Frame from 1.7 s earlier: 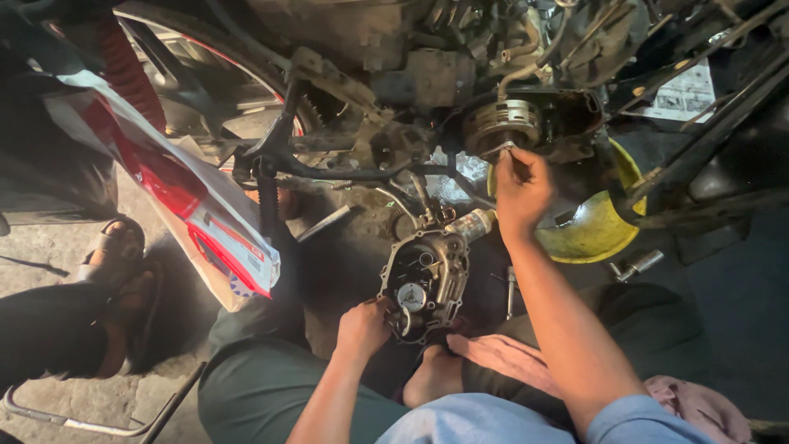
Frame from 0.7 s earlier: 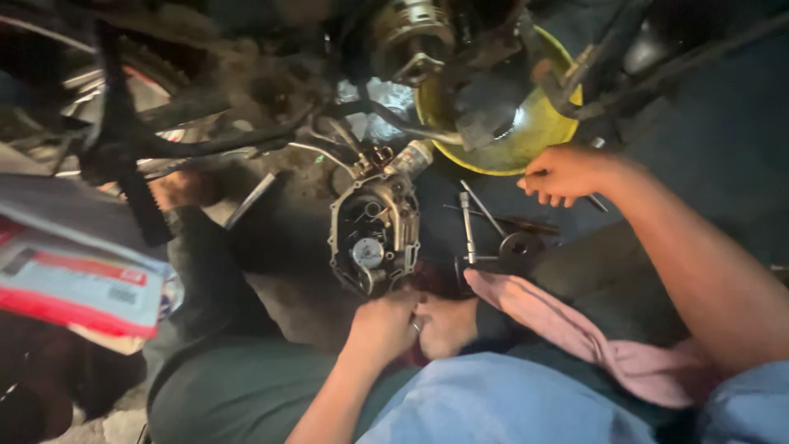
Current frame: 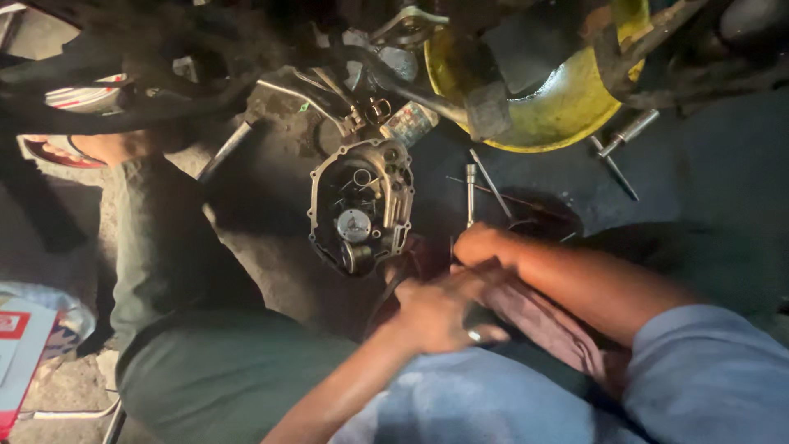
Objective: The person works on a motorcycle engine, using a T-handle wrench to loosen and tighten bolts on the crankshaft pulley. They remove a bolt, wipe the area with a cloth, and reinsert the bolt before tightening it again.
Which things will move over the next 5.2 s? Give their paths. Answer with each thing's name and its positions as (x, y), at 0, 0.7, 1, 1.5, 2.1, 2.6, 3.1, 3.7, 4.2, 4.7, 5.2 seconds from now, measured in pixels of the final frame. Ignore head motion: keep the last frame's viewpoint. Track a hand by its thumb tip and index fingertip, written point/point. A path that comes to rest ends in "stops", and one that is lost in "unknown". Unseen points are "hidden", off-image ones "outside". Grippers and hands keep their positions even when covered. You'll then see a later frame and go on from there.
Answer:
long steel T-handle wrench: hidden hidden (487, 219) (512, 142) (396, 274) (445, 305) (423, 233) (429, 235) (414, 184) (425, 161) (423, 156)
pink cloth: (549, 323) (549, 323) (549, 323) (590, 318) (294, 249) (320, 370) (270, 365) (206, 337) (212, 398) stops
left hand: (487, 340)/(490, 284) (484, 339)/(487, 281) (483, 339)/(490, 278) (532, 296)/(532, 275) (447, 286)/(443, 270) (329, 343)/(344, 320) (177, 287)/(246, 262) (209, 370)/(212, 347) (398, 360)/(388, 329) (459, 302)/(465, 306) (450, 292)/(473, 304)
right hand: (473, 269)/(475, 264) (461, 261)/(465, 256) (533, 231)/(537, 234) (623, 238)/(592, 262) (488, 310)/(516, 307) (569, 308)/(542, 280) (510, 274)/(504, 256) (508, 291)/(504, 256) (420, 276)/(410, 256) (418, 243)/(407, 222) (419, 243)/(410, 223)

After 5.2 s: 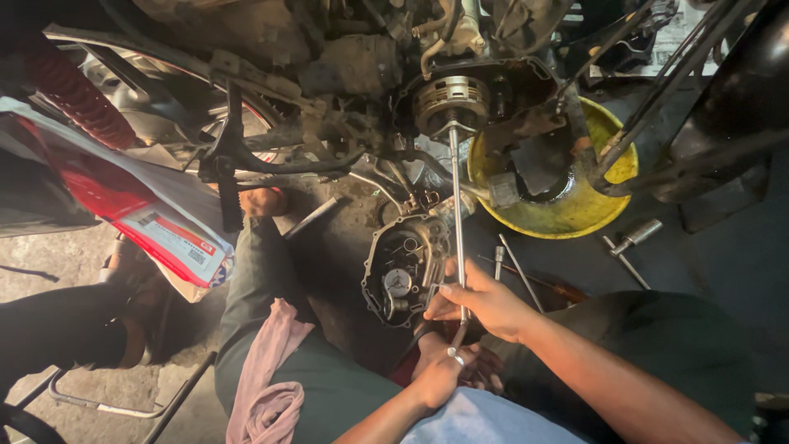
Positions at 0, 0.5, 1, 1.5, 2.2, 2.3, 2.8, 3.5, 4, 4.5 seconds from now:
long steel T-handle wrench: (457, 228) (449, 227) (447, 228) (452, 227) (458, 242) (457, 241) (455, 237) (449, 234) stops
left hand: (472, 349)/(493, 367) (452, 357)/(417, 307) (467, 366)/(446, 307) (479, 373)/(460, 319) (480, 363)/(477, 349) (477, 357)/(456, 327) (472, 348)/(431, 303) (483, 361)/(466, 313) (476, 359)/(465, 304) (465, 355)/(441, 308)
right hand: (447, 287)/(443, 274) (445, 266)/(431, 266) (443, 257)/(428, 262) (447, 259)/(434, 252) (451, 273)/(444, 254) (453, 271)/(445, 253) (452, 258)/(439, 241) (450, 242)/(438, 223) (436, 283)/(426, 286) (438, 268)/(427, 275)

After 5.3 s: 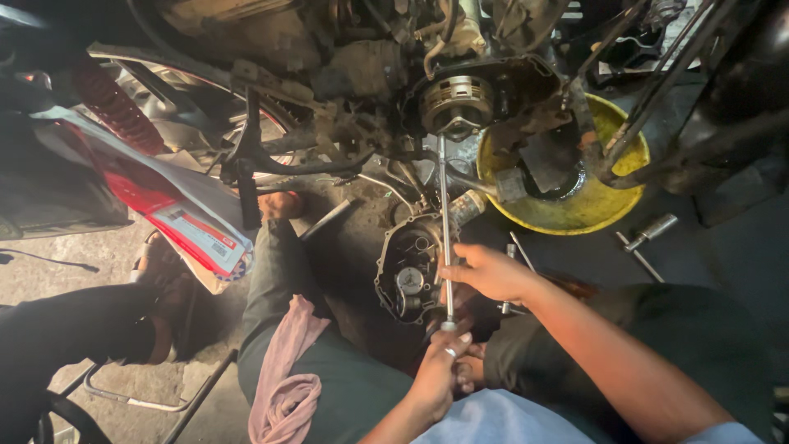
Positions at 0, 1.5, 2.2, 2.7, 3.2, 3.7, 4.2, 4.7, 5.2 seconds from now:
long steel T-handle wrench: (445, 232) (460, 237) (479, 227) (475, 226) (480, 226) (510, 231) (516, 212) (521, 206) (520, 203)
left hand: (463, 339)/(465, 330) (481, 358)/(489, 350) (462, 317)/(483, 322) (529, 388)/(532, 363) (462, 372)/(475, 347) (438, 160)/(439, 144) (458, 161)/(456, 142) (439, 173)/(426, 142) (425, 130)/(427, 140)
right hand: (442, 271)/(439, 274) (461, 260)/(450, 248) (479, 272)/(472, 269) (479, 249)/(462, 251) (485, 237)/(470, 238) (512, 244)/(502, 243) (520, 223)/(506, 219) (521, 216)/(510, 215) (521, 214)/(508, 214)

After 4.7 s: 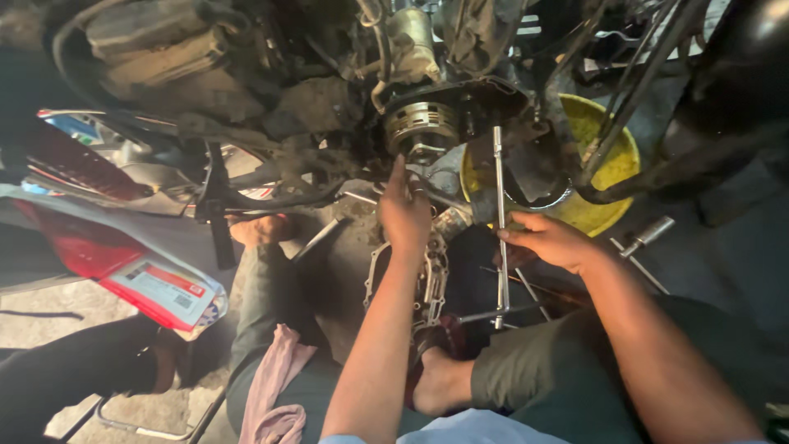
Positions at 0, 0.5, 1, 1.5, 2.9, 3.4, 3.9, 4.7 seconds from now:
left hand: (414, 194)/(400, 163) (397, 151)/(401, 161) (408, 181)/(398, 151) (405, 176)/(396, 156) unknown
right hand: (502, 233)/(491, 231) (501, 231)/(490, 230) (495, 234)/(488, 234) (491, 236)/(483, 235) (442, 222)/(440, 211) unknown

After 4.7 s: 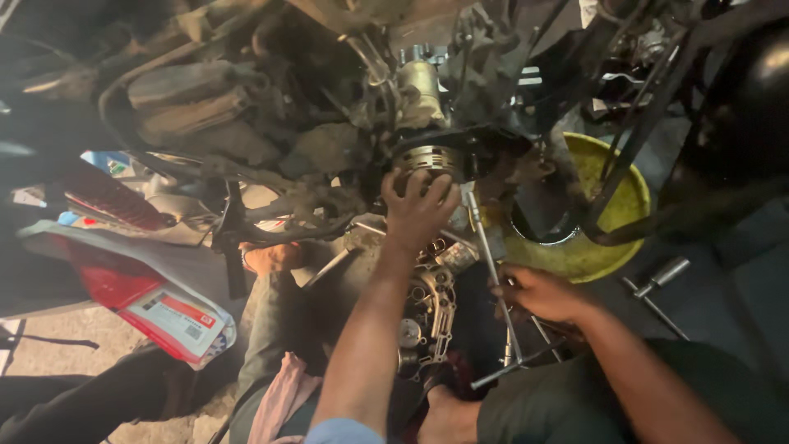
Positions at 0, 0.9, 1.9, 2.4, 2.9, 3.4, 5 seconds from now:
long steel T-handle wrench: (492, 271) (470, 287) (458, 293) (453, 295) (453, 296) (437, 298) (434, 277)
left hand: (448, 195)/(449, 193) (448, 369)/(452, 366) (487, 408)/(465, 359) (475, 404)/(467, 368) (481, 405)/(473, 374) (494, 420)/(498, 407) unknown
right hand: (497, 291)/(489, 288) (472, 298)/(466, 295) (460, 306)/(450, 280) (456, 316)/(446, 285) (457, 313)/(444, 286) (439, 323)/(426, 294) (397, 287)/(403, 263)

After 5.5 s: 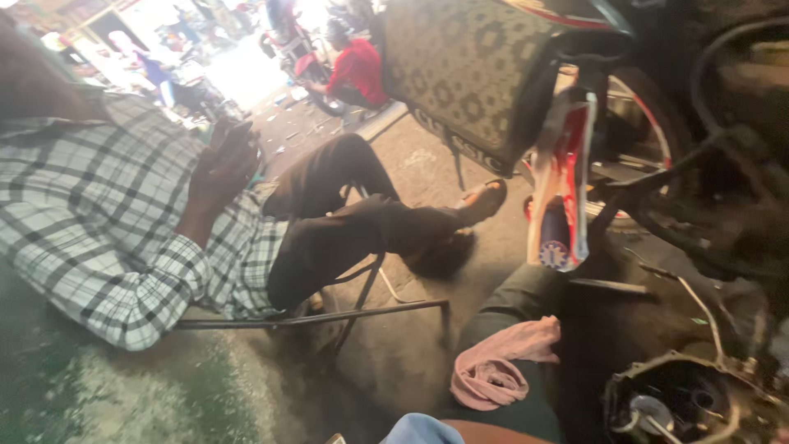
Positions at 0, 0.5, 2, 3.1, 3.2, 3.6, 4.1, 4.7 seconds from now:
long steel T-handle wrench: (653, 423) outside outside outside outside outside outside outside
right hand: (737, 394)/(751, 374) (778, 398)/outside outside outside/(775, 419) outside/(777, 414) outside/(786, 419) outside/(788, 413) outside/(785, 393)

